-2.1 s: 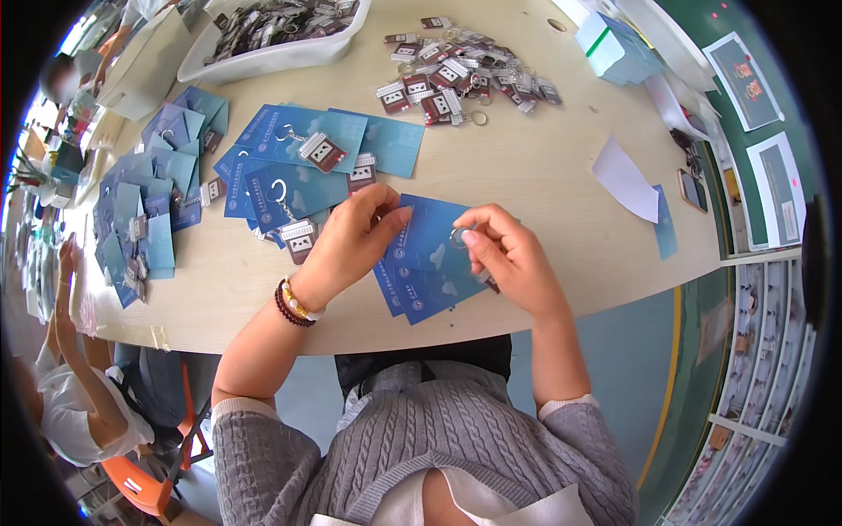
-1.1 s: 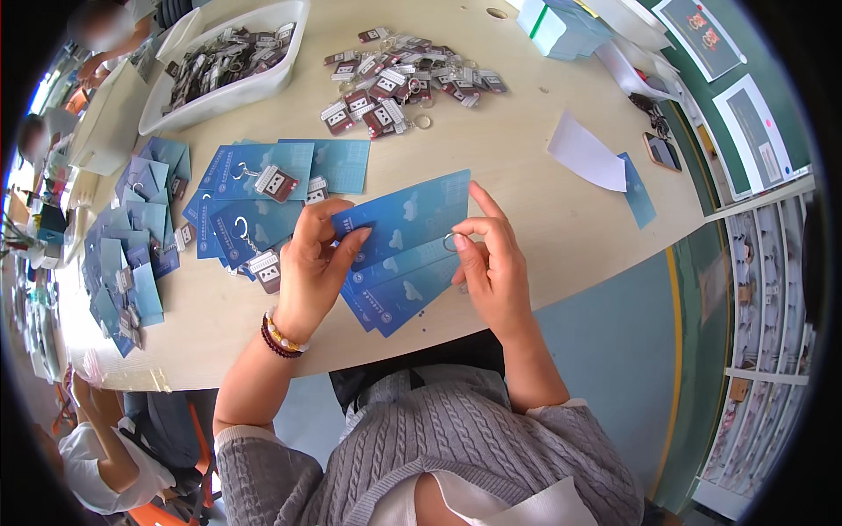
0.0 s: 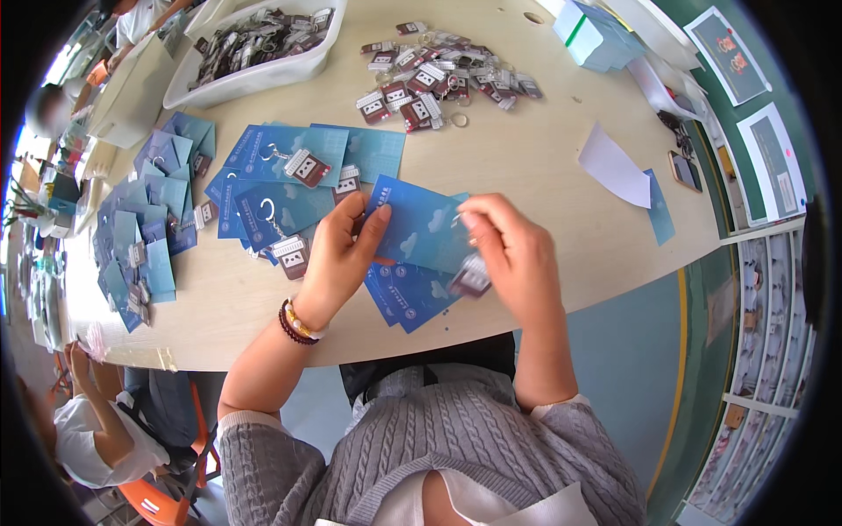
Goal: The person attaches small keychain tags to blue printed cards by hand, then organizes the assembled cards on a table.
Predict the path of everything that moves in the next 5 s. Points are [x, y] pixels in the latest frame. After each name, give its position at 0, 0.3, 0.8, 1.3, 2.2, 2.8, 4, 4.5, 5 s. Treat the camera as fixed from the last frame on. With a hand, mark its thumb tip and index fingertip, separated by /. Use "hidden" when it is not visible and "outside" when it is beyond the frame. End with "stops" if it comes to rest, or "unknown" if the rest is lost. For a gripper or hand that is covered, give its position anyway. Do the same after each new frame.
blue printed card: [418, 226] [419, 231] [421, 238] [342, 167] [284, 146] stops
blue printed card: [425, 288] [425, 288] [425, 288] [425, 288] [445, 250] [439, 243] [460, 251] [465, 241] [351, 189]
maroon and white keychain tag: [472, 276] [440, 289] [435, 298] [351, 220] [289, 176] [289, 176] [289, 176] [289, 176] hidden
maroon and white keychain tag: hidden hidden hidden hidden [535, 189] [464, 274] hidden hidden [396, 216]
left hand: [385, 208]/[388, 217] [392, 211]/[409, 211] [395, 214]/[406, 232] [288, 148]/[298, 155] [411, 288]/[391, 222] [407, 227]/[411, 210] [427, 228]/[442, 223] [426, 239]/[433, 233] [318, 165]/[318, 133]
right hand: [477, 212]/[479, 206] [423, 219]/[432, 214] [417, 229]/[433, 230] [475, 140]/[477, 141] [548, 142]/[546, 142] [438, 238]/[431, 237] [451, 241]/[455, 236] [456, 250]/[452, 244] [459, 151]/[455, 141]

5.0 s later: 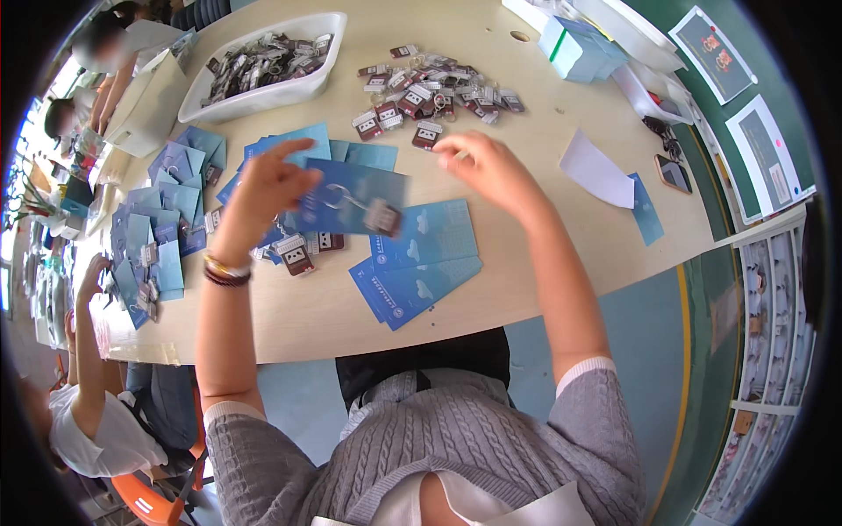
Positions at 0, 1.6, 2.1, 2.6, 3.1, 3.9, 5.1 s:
blue printed card: [345, 197] [313, 134] stops
blue printed card: [426, 234] [374, 196] [381, 197] [391, 216] [406, 222] [346, 178] [346, 178]
blue printed card: [424, 284] [424, 284] [424, 284] [424, 284] [424, 284] [438, 267] [391, 235]
maroon and white keychain tag: [383, 218] [311, 185] [311, 185] [311, 185] [311, 185] hidden hidden
maroon and white keychain tag: [426, 135] [451, 160] [463, 126] hidden hidden [326, 204] [326, 204]
heap of keychain tags: [434, 92] [434, 92] [434, 92] [434, 92] [434, 92] [439, 92] [450, 113]
left hand: [317, 176]/[317, 149] [359, 197]/[357, 189] [358, 194]/[365, 182] [379, 201]/[391, 190] [385, 216]/[386, 198] [436, 310]/[430, 238] [377, 225]/[382, 217]
right hand: [442, 163]/[439, 155] [469, 147]/[486, 147] [500, 101]/[488, 104] [394, 218]/[395, 213] [414, 221]/[416, 215] [380, 129]/[378, 113] [463, 160]/[472, 161]

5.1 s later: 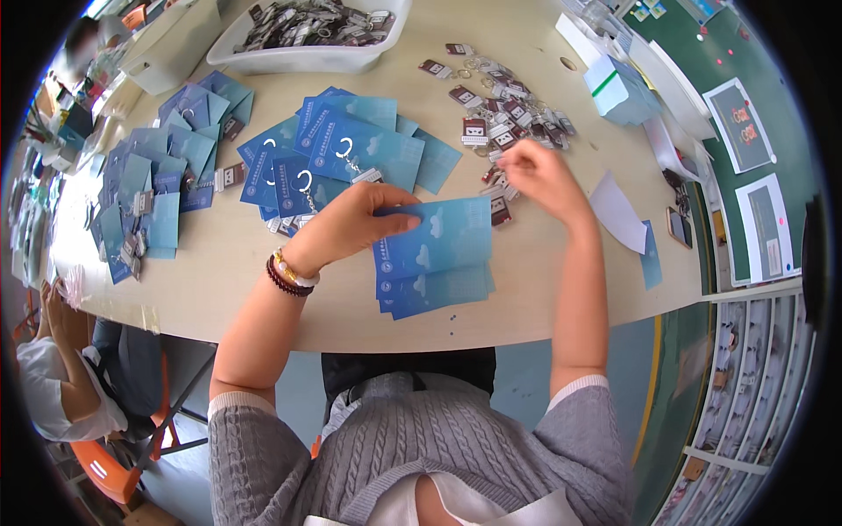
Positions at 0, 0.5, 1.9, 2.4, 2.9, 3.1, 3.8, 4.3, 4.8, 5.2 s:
blue printed card: [434, 237] [437, 240] [329, 142] [329, 142] [329, 142] [329, 142] hidden hidden hidden hidden
blue printed card: [437, 288] [437, 288] [437, 288] [445, 275] [451, 240] [445, 242] [332, 140] stops
blue printed card: hidden hidden hidden hidden [414, 296] [414, 296] [414, 296] [437, 275] [411, 276] [400, 325]
maroon and white keychain tag: [497, 200] [465, 293] [281, 169] [281, 169] [281, 169] [281, 169] hidden hidden hidden hidden
maroon and white keychain tag: hidden hidden hidden [533, 159] [460, 156] [420, 157] [303, 169] stops
left hand: [413, 221]/[416, 213] [421, 208]/[428, 207] [384, 227]/[380, 192] [403, 276]/[391, 236] [421, 228]/[428, 220] [416, 224]/[427, 218] [268, 113]/[255, 97] [419, 326]/[393, 263] [378, 318]/[373, 243] [357, 378]/[346, 358]
right hand: [506, 174]/[513, 176] [423, 237]/[426, 238] [515, 138]/[523, 142] [573, 135]/[567, 135] [425, 240]/[435, 238] [428, 241]/[438, 241] [536, 154]/[538, 157] [521, 141]/[533, 141] [618, 180]/[612, 177] [421, 318]/[424, 318]

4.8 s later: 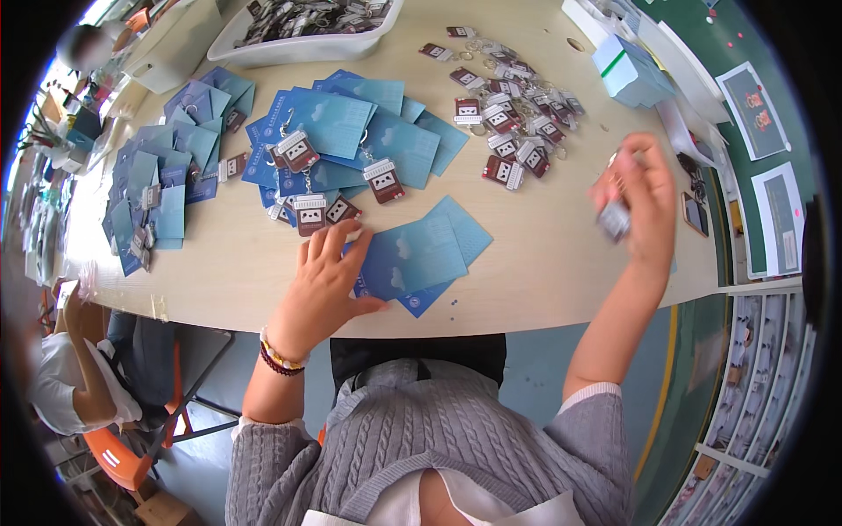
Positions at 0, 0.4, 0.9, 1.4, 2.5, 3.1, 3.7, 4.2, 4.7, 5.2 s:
blue printed card: [408, 259] [397, 309] [400, 309] [420, 297] [425, 278] [294, 113] stops
blue printed card: [463, 229] [463, 229] [463, 229] [463, 229] [463, 229] [463, 229] [463, 229] [409, 320] [404, 317] [424, 306]
maroon and white keychain tag: [613, 220] hidden hidden hidden hidden [321, 126] stops
left hand: [378, 303]/[371, 227] [356, 363]/[345, 343] [368, 327]/[385, 314] [387, 324]/[402, 309] [390, 267]/[392, 284] [385, 275]/[380, 220] [385, 397]/[376, 374] [373, 354]/[391, 347] [377, 359]/[386, 327] [379, 328]/[393, 325]
right hand: [622, 156]/[615, 154] [418, 302]/[422, 303] [406, 313]/[414, 305] [410, 302]/[422, 298] [438, 276]/[444, 272] [563, 180]/[566, 178] [608, 226]/[605, 218] [418, 323]/[411, 320] [406, 335]/[398, 328] [415, 310]/[422, 310]

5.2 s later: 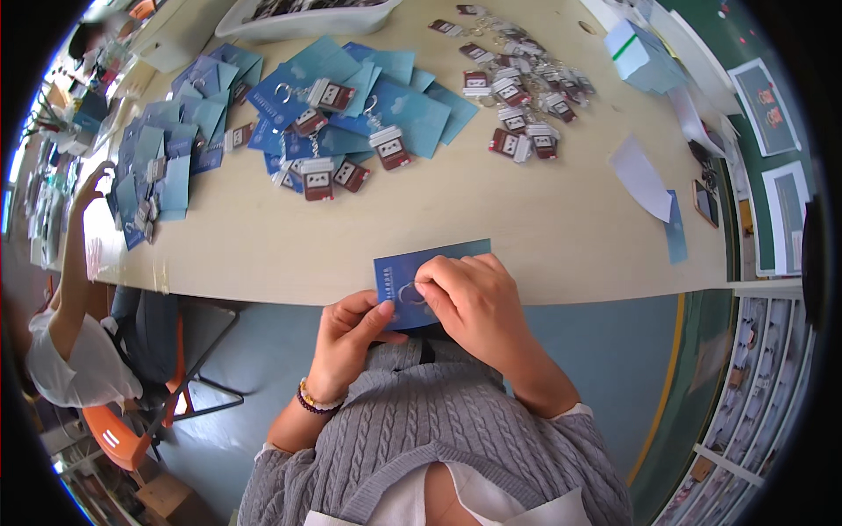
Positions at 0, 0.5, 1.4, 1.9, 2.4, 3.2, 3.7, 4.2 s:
blue printed card: [432, 281] [334, 113] [321, 108] stops
maroon and white keychain tag: hidden [316, 167] hidden hidden hidden [333, 132] stops
thick stack of blue cards: [638, 57] [638, 57] [635, 55] [639, 59] [644, 85] [645, 106] [644, 121] [705, 145]
green paper band: [622, 46] [622, 46] [622, 46] [632, 48] [634, 77] [639, 105] [638, 108] [698, 130]
left hand: [385, 304]/[398, 301] [277, 96]/[282, 90] [613, 58]/[613, 40] [618, 49]/[617, 33] [618, 79]/[622, 58] [633, 129]/[619, 57] [642, 88]/[635, 102] [701, 113]/[698, 133]
right hand: [422, 285]/[430, 285] [496, 246]/[505, 220] [622, 67]/[654, 66] [621, 70]/[652, 69] [637, 115]/[663, 101] [645, 142]/[662, 95] [661, 103]/[635, 112] [728, 141]/[693, 124]

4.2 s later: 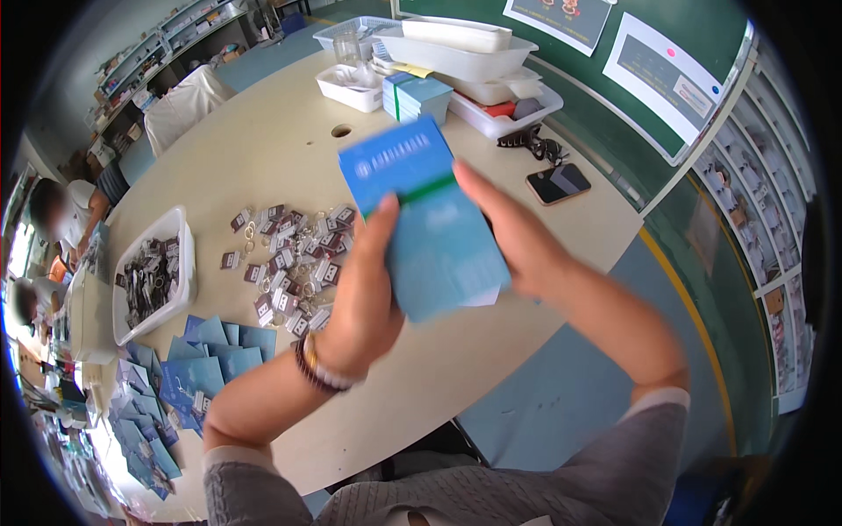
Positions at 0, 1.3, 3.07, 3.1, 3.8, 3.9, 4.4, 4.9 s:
thick stack of blue cards: [424, 218] [469, 324] [430, 329] [431, 330] [411, 328] [411, 328] [426, 333] [418, 326]
green paper band: [424, 191] [462, 312] [434, 309] [436, 310] [419, 306] [430, 309] [437, 312] [491, 319]
left hand: [384, 198]/[425, 194] [416, 329]/[381, 280] [405, 325]/[415, 259] [406, 326]/[415, 259] [395, 322]/[406, 267] [395, 325]/[407, 269] [391, 318]/[420, 274] [354, 275]/[358, 248]
right hand: [459, 166]/[418, 186] [502, 325]/[501, 288] [484, 325]/[481, 303] [482, 326]/[482, 306] [496, 320]/[506, 318] [479, 321]/[486, 322] [480, 316]/[486, 332] [544, 301]/[539, 321]

